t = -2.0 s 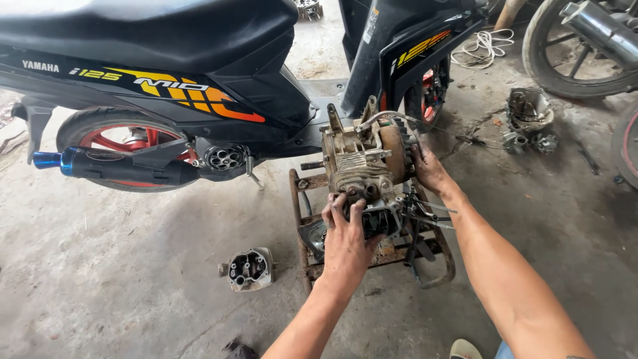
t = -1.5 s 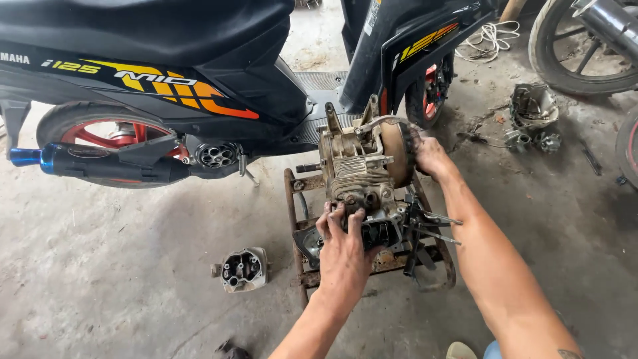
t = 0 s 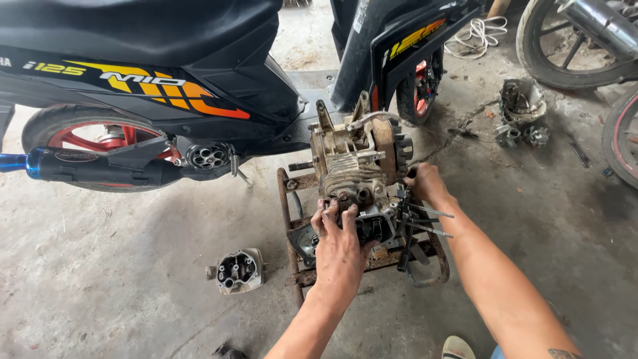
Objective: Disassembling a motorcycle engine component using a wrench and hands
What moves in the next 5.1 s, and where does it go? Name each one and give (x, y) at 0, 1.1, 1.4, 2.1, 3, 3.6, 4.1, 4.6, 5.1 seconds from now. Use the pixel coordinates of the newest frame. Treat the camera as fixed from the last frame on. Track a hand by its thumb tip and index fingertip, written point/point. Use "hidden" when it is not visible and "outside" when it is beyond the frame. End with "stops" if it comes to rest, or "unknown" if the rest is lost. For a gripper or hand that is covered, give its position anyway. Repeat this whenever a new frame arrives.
left hand: (369, 243)/(351, 205) (369, 242)/(350, 204) (369, 243)/(350, 206) (371, 247)/(353, 209) (364, 245)/(359, 204) (351, 249)/(356, 208) (358, 247)/(355, 205) stops
right hand: (406, 182)/(406, 180) (411, 187)/(403, 187) (421, 148)/(408, 146) (413, 137)/(408, 155) (407, 132)/(407, 131) (405, 130)/(402, 141) (411, 131)/(402, 131) (405, 132)/(399, 132) (407, 135)/(399, 129)

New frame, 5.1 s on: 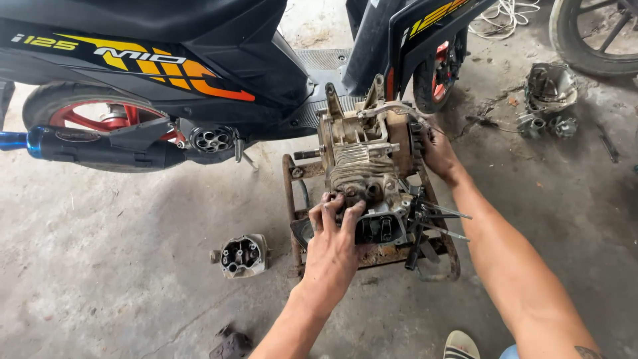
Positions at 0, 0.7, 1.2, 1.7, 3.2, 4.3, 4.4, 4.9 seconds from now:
right hand: (422, 127)/(413, 119) (423, 123)/(418, 126) (421, 124)/(417, 138) (421, 128)/(414, 126) (434, 105)/(430, 109) (433, 112)/(427, 113) (427, 119)/(418, 123) (424, 126)/(412, 122)

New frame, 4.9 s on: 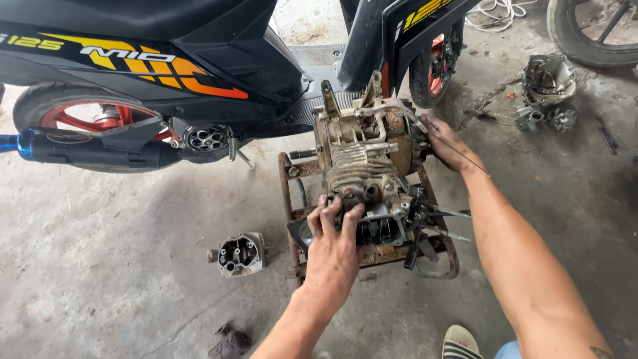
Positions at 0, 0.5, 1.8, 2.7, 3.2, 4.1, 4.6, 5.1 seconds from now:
thin metal linkage rod: (460, 153) (460, 153) (460, 153) (460, 153) (435, 164) (431, 148) (434, 136) (421, 111)
left hand: (362, 247)/(360, 205) (369, 246)/(358, 205) (364, 238)/(348, 197) (355, 240)/(350, 207) (357, 242)/(349, 209) stops
right hand: (424, 121)/(411, 117) (431, 128)/(427, 139) (409, 224)/(426, 185) (444, 184)/(468, 151) (443, 178)/(436, 183) (427, 165)/(425, 162) (426, 170)/(427, 157) (416, 138)/(415, 131)

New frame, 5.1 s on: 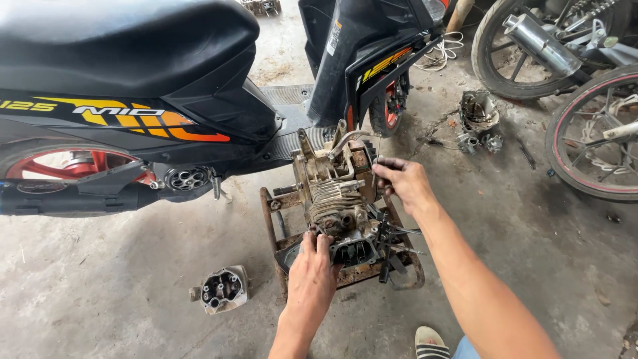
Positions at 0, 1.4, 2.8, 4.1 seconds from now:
left hand: (335, 267)/(326, 239) (344, 272)/(331, 236) (344, 258)/(331, 229) (350, 266)/(331, 233)
right hand: (376, 171)/(374, 163) (367, 265)/(366, 207) (364, 255)/(362, 234) (377, 265)/(388, 257)

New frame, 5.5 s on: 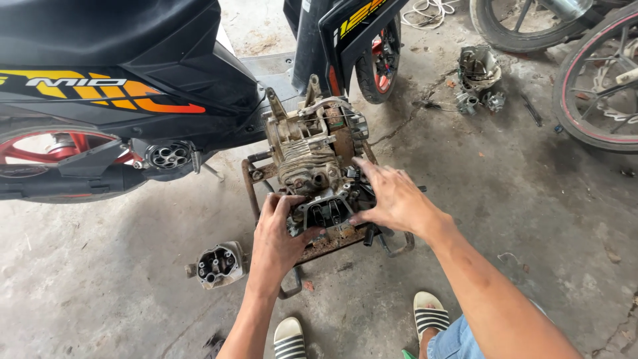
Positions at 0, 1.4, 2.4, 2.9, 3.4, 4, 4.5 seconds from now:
left hand: (326, 231)/(302, 198) (320, 227)/(299, 191) (334, 225)/(316, 188) (336, 228)/(319, 191) (341, 227)/(319, 194) stops
right hand: (350, 219)/(357, 156) (357, 157)/(367, 134) (367, 111)/(364, 110) (361, 113)/(355, 101) (360, 97)/(361, 121) (364, 109)/(356, 106) (371, 107)/(365, 103)

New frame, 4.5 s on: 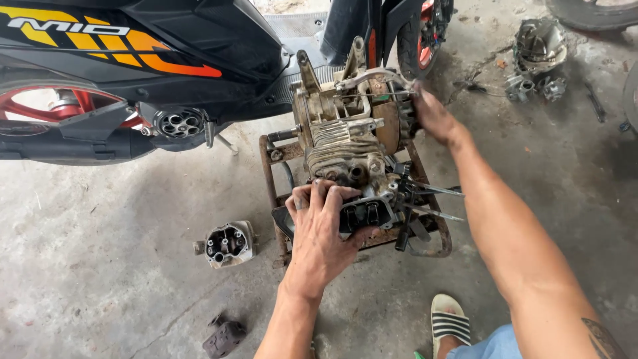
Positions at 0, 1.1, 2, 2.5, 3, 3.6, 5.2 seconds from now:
right hand: (420, 89)/(409, 83) (414, 83)/(406, 82) (405, 100)/(404, 88) (402, 91)/(394, 90) (410, 84)/(402, 79) (403, 95)/(396, 96) (405, 80)/(393, 82)

